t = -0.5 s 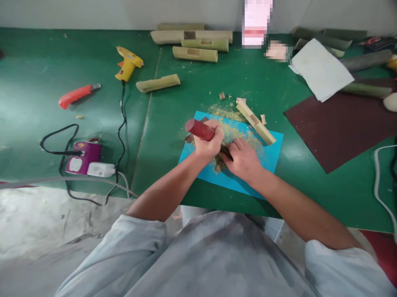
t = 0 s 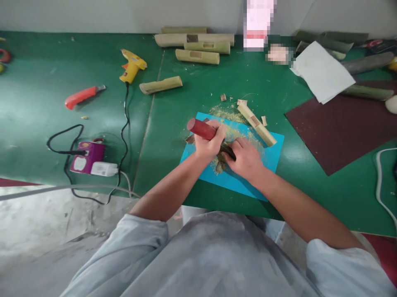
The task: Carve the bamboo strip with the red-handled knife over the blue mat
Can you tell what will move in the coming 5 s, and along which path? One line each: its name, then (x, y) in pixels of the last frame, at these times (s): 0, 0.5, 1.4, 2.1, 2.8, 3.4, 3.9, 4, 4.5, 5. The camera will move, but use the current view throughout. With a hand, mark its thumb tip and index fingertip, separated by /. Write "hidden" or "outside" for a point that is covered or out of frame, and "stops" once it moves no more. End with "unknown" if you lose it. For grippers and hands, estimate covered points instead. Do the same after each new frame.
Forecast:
right hand: (223, 152)/(228, 153) (222, 152)/(227, 154) (223, 152)/(227, 153) (222, 153)/(226, 154) (222, 153)/(227, 154) (223, 152)/(229, 151) (226, 152)/(231, 148) (231, 153)/(236, 144) (265, 145)/(267, 145) (237, 139)/(243, 138)

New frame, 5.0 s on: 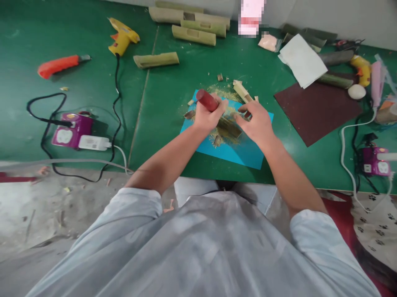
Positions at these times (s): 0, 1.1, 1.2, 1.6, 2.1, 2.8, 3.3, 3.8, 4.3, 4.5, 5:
red-handled carving knife: (211, 103) (200, 104) (200, 102) (206, 109) (211, 107) (215, 110) (211, 112) (207, 108) (213, 112) stops
left hand: (228, 100)/(220, 110) (218, 100)/(220, 111) (217, 100)/(221, 111) (228, 109)/(226, 117) (232, 112)/(229, 116) (235, 115)/(233, 117) (231, 115)/(227, 120) (228, 108)/(226, 116) (232, 114)/(233, 117) (232, 114)/(233, 118) (235, 117)/(234, 121)
right hand: (233, 114)/(239, 114) (238, 131)/(234, 124) (238, 131)/(233, 123) (231, 130)/(231, 124) (231, 126)/(231, 121) (229, 127)/(234, 123) stops

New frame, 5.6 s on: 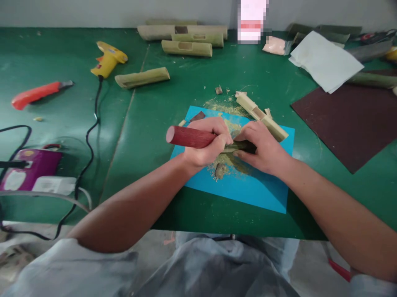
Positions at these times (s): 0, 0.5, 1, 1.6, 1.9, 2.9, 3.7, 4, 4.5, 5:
red-handled carving knife: (198, 139) (194, 137) (201, 135) (199, 137) (204, 136) (192, 134) (192, 132) (189, 130) (192, 132) (192, 134)
left hand: (228, 135)/(227, 145) (224, 129)/(225, 142) (231, 135)/(230, 145) (230, 131)/(230, 141) (232, 135)/(233, 143) (222, 130)/(221, 142) (223, 128)/(220, 142) (220, 125)/(222, 140) (224, 128)/(223, 142) (224, 129)/(225, 142)

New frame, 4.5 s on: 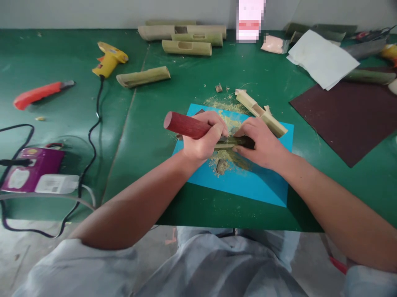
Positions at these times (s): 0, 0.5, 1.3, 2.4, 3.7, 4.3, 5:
red-handled carving knife: (195, 128) (194, 129) (195, 132) (196, 128) (283, 102) (273, 110) (271, 112)
left hand: (226, 124)/(224, 137) (226, 124)/(226, 138) (226, 126)/(223, 139) (224, 116)/(224, 119) (229, 130)/(228, 126) (232, 142)/(230, 136) (231, 145)/(228, 143)
right hand: (233, 148)/(237, 141) (233, 148)/(237, 141) (232, 149)/(237, 141) (235, 147)/(237, 134) (251, 101)/(265, 103) (248, 103)/(250, 115) (243, 107)/(248, 118)

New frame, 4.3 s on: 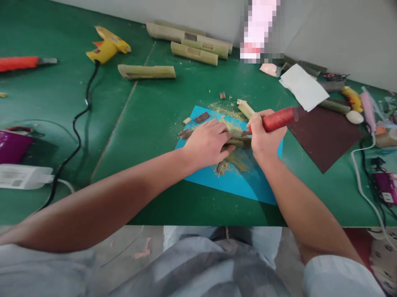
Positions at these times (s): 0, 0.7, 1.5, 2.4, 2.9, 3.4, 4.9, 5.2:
red-handled carving knife: (272, 122) (271, 123) (265, 119) (265, 116) (271, 120) stops
right hand: (252, 114)/(253, 123) (248, 116)/(250, 126) (242, 110)/(248, 124) (242, 114)/(251, 125) (252, 111)/(252, 126) (246, 110)/(250, 126) (249, 111)/(249, 125) (250, 108)/(249, 123)

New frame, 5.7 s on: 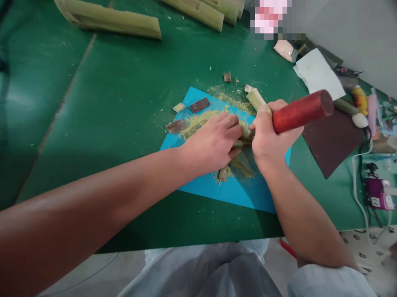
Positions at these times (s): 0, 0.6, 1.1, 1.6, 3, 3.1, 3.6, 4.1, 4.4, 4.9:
red-handled carving knife: (290, 116) (306, 113) (312, 121) (314, 125) (309, 127) (309, 126) (309, 126) (319, 121) (334, 110) (330, 93)
dark green bamboo strip: (241, 143) (238, 142) (236, 143) (234, 143) (232, 144) (232, 143) (232, 144) (233, 142) (235, 138) (235, 138)
left hand: (237, 146)/(240, 142) (237, 146)/(237, 143) (238, 147)/(237, 143) (240, 147)/(238, 145) (241, 147)/(238, 144) (241, 146)/(238, 143) (240, 148)/(238, 143) (238, 149)/(239, 139) (251, 149)/(250, 132) (284, 126)/(279, 111)
right hand: (259, 101)/(258, 121) (342, 94)/(307, 125) (361, 88)/(300, 121) (348, 89)/(298, 115) (328, 92)/(281, 111) (331, 88)/(283, 111) (338, 88)/(288, 113) (365, 73)/(293, 99) (368, 80)/(304, 91) (312, 81)/(276, 72)

